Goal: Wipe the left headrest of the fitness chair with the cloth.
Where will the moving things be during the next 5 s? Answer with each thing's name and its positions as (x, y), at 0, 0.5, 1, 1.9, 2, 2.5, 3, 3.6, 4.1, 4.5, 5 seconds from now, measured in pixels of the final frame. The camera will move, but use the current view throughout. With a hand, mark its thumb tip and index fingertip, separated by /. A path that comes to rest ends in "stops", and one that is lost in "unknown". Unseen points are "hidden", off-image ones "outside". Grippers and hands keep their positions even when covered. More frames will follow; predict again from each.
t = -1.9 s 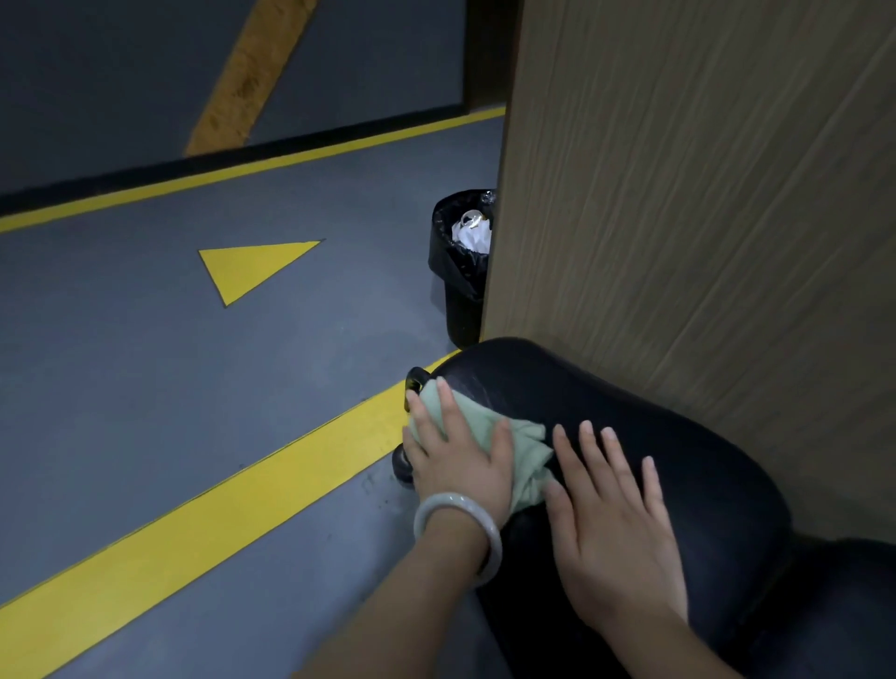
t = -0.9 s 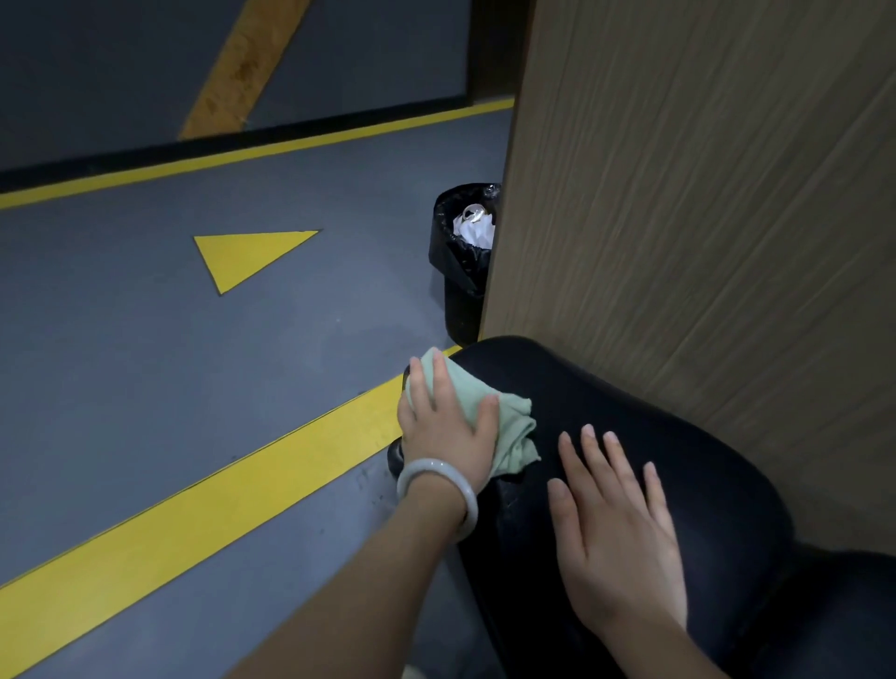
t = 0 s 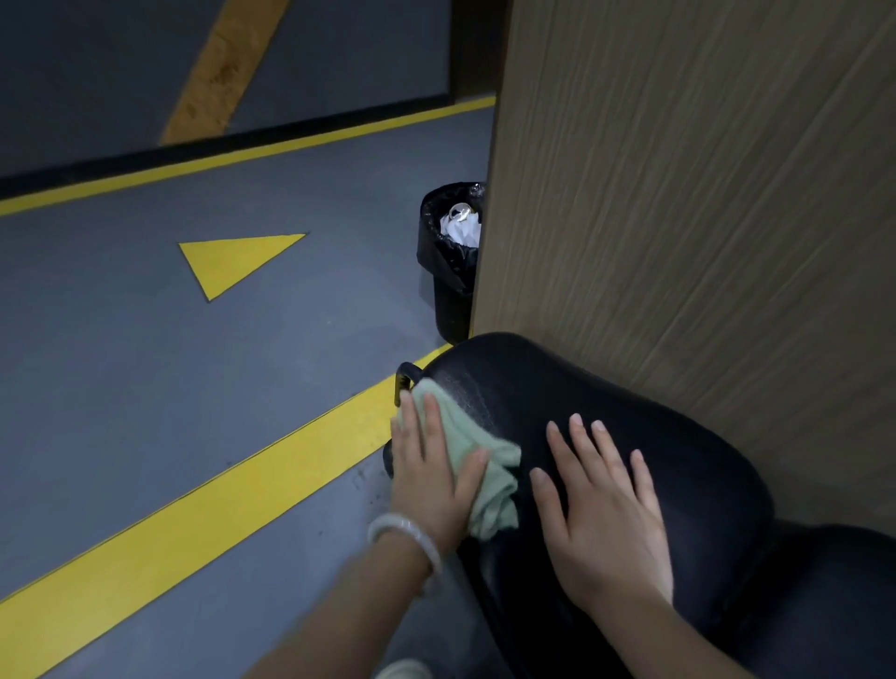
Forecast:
light green cloth: (462, 456) (467, 442) (450, 438) (464, 398) (467, 387) (479, 373) (505, 353) (490, 357) (453, 383) (443, 393) (491, 558)
left hand: (490, 451)/(423, 390) (495, 410)/(440, 366) (478, 424)/(442, 352) (481, 413)/(503, 374) (488, 383)/(513, 358) (502, 381)/(529, 355) (537, 333)/(550, 325) (521, 336)/(542, 325) (470, 361)/(477, 329) (456, 364)/(442, 332) (526, 519)/(480, 452)
right hand: (541, 467)/(551, 421) (559, 479)/(555, 433) (550, 475)/(558, 436) stops

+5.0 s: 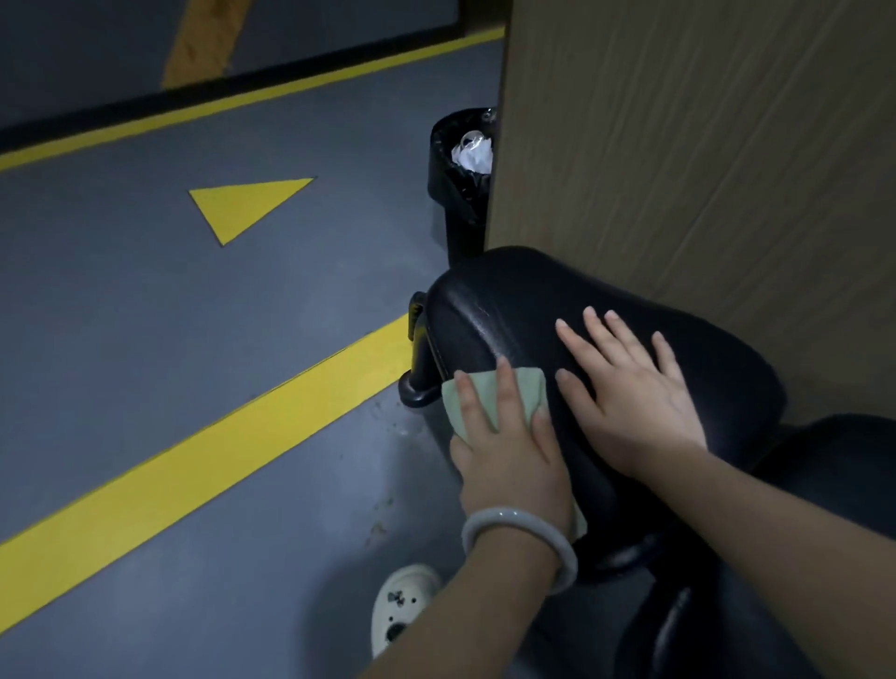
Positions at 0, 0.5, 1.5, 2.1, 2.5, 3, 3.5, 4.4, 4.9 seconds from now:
light green cloth: (504, 437) (508, 455) (504, 434) (476, 278) (518, 265) (508, 272) (471, 280) (522, 450) (458, 306)
left hand: (538, 397)/(494, 344) (538, 417)/(501, 375) (533, 393)/(483, 355) (489, 257)/(486, 227) (537, 252)/(552, 229) (539, 254)/(557, 237) (493, 261)/(489, 234) (553, 419)/(511, 370) (486, 286)/(480, 248)
right hand: (563, 365)/(561, 314) (564, 368)/(563, 313) (564, 365)/(562, 312) (565, 364)/(563, 332) (569, 355)/(561, 330) (561, 379)/(560, 333) (564, 367)/(564, 328) (575, 361)/(563, 309) (564, 369)/(563, 329)

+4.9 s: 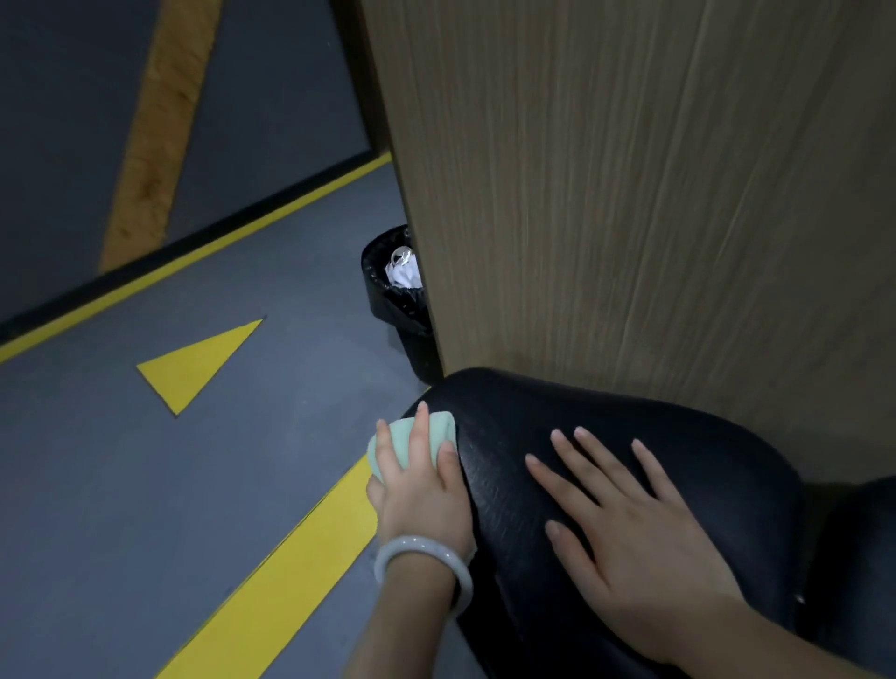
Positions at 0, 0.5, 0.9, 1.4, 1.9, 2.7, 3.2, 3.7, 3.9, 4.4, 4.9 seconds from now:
light green cloth: (416, 469) (455, 397) (496, 444) (635, 520) (699, 441) (588, 402) (618, 411) (541, 394) (641, 416) (520, 388) (536, 392)
left hand: (441, 438)/(424, 395) (465, 372)/(467, 346) (570, 432)/(561, 374) (527, 460)/(503, 419) (542, 475)/(497, 463) (545, 483)/(494, 443) (551, 495)/(498, 448) stops
right hand: (551, 522)/(537, 464) (546, 517)/(531, 455) (604, 470)/(586, 410) (606, 456)/(591, 394) (667, 437)/(610, 395) (557, 395)/(523, 366) (578, 398)/(543, 379) (517, 383)/(486, 367) (607, 398)/(564, 380) (495, 371)/(465, 361) (505, 369)/(477, 355)

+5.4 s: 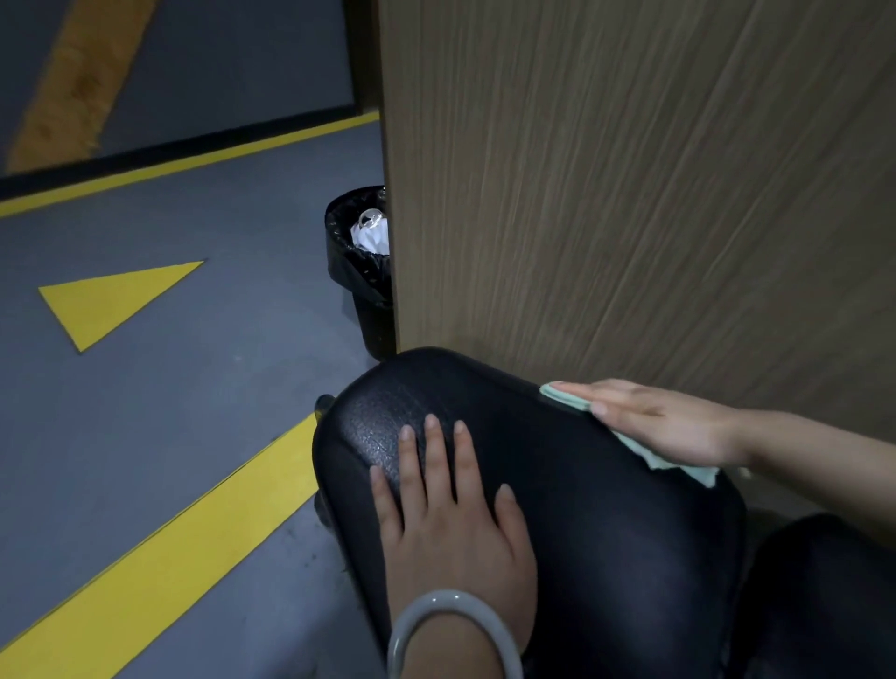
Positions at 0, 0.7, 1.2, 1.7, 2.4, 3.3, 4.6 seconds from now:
light green cloth: (626, 434) (657, 450) (603, 427) (702, 477) (709, 477) (705, 500) (703, 550)
left hand: (493, 487)/(449, 432) (493, 491)/(451, 436) (500, 487)/(462, 432) (498, 472)/(457, 404) (508, 486)/(460, 401) (502, 470)/(462, 396) (503, 470)/(467, 395)
right hand: (589, 400)/(549, 383) (631, 426)/(584, 392) (587, 400)/(555, 374) (667, 462)/(670, 414) (673, 464)/(699, 422) (661, 479)/(711, 433) (642, 549)/(688, 523)

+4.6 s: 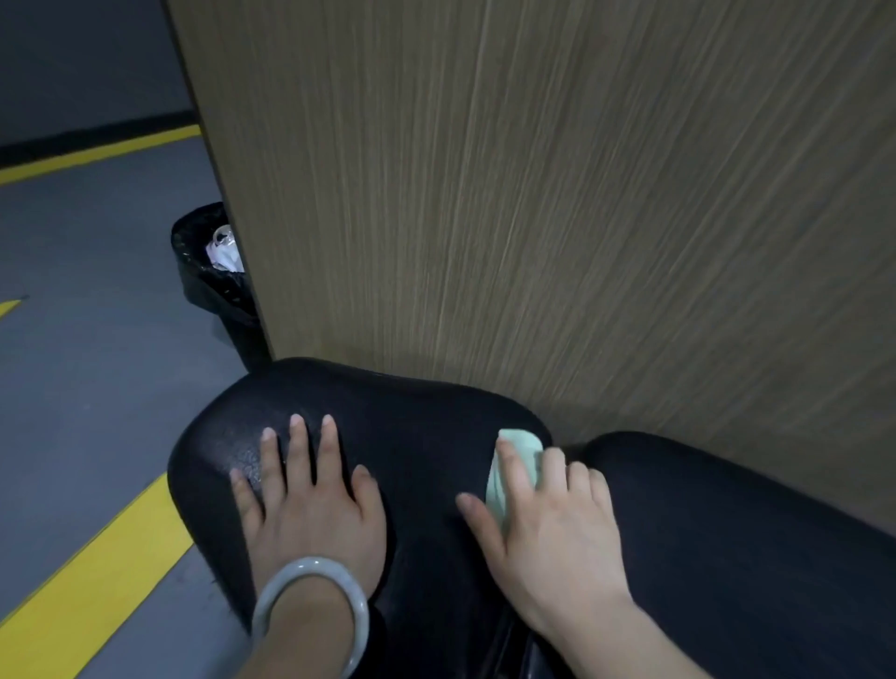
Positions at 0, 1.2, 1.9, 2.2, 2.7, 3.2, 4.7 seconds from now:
light green cloth: (518, 480) (510, 430) (505, 495) (488, 495) (482, 471) (521, 470) (527, 454)
right hand: (468, 490)/(513, 463) (473, 416)/(481, 380) (460, 529)/(434, 506) (411, 571)/(384, 515) (420, 440)/(424, 387) (491, 422)/(522, 386) (493, 407)/(508, 375)

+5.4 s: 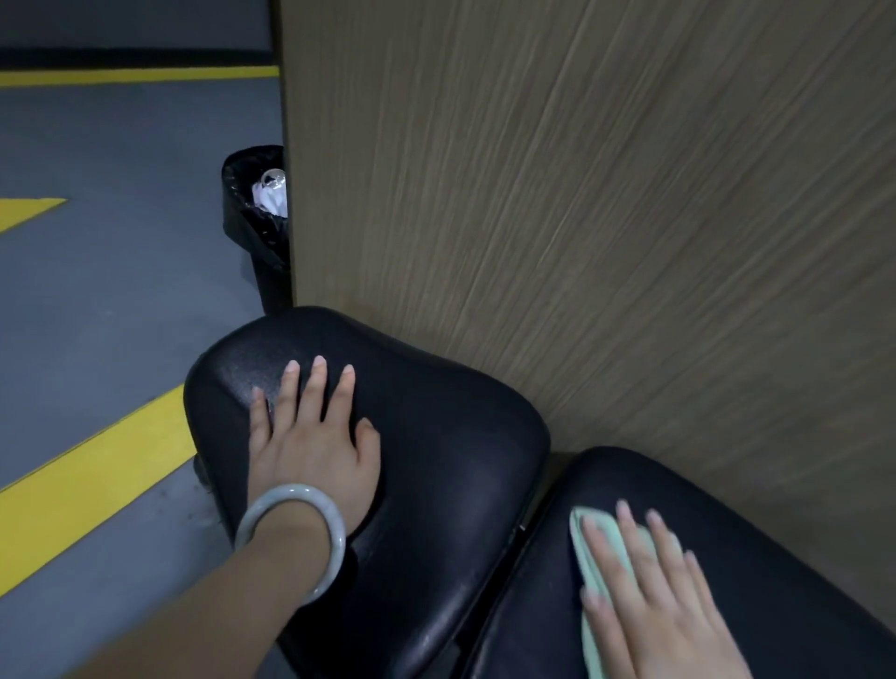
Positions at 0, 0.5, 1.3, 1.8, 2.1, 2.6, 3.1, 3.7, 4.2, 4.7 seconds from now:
light green cloth: (626, 585) (619, 507) (599, 561) (603, 574) (608, 504) (610, 518) (616, 510) (609, 520) (612, 497) (609, 576)
left hand: (362, 414)/(344, 348) (363, 414)/(344, 349) (362, 406)/(341, 347) (361, 407)/(341, 347) (360, 407)/(342, 347) (360, 407)/(341, 349) (359, 408)/(341, 350) (359, 408)/(341, 351) (362, 405)/(342, 347) (475, 443)/(471, 366)
right hand: (587, 569)/(583, 516) (553, 473)/(566, 451) (522, 520)/(554, 494) (567, 526)/(592, 464) (576, 460)/(591, 420) (576, 476)/(595, 430) (587, 468)/(607, 428) (582, 472)/(614, 435) (588, 456)/(620, 423) (709, 554)/(712, 482)

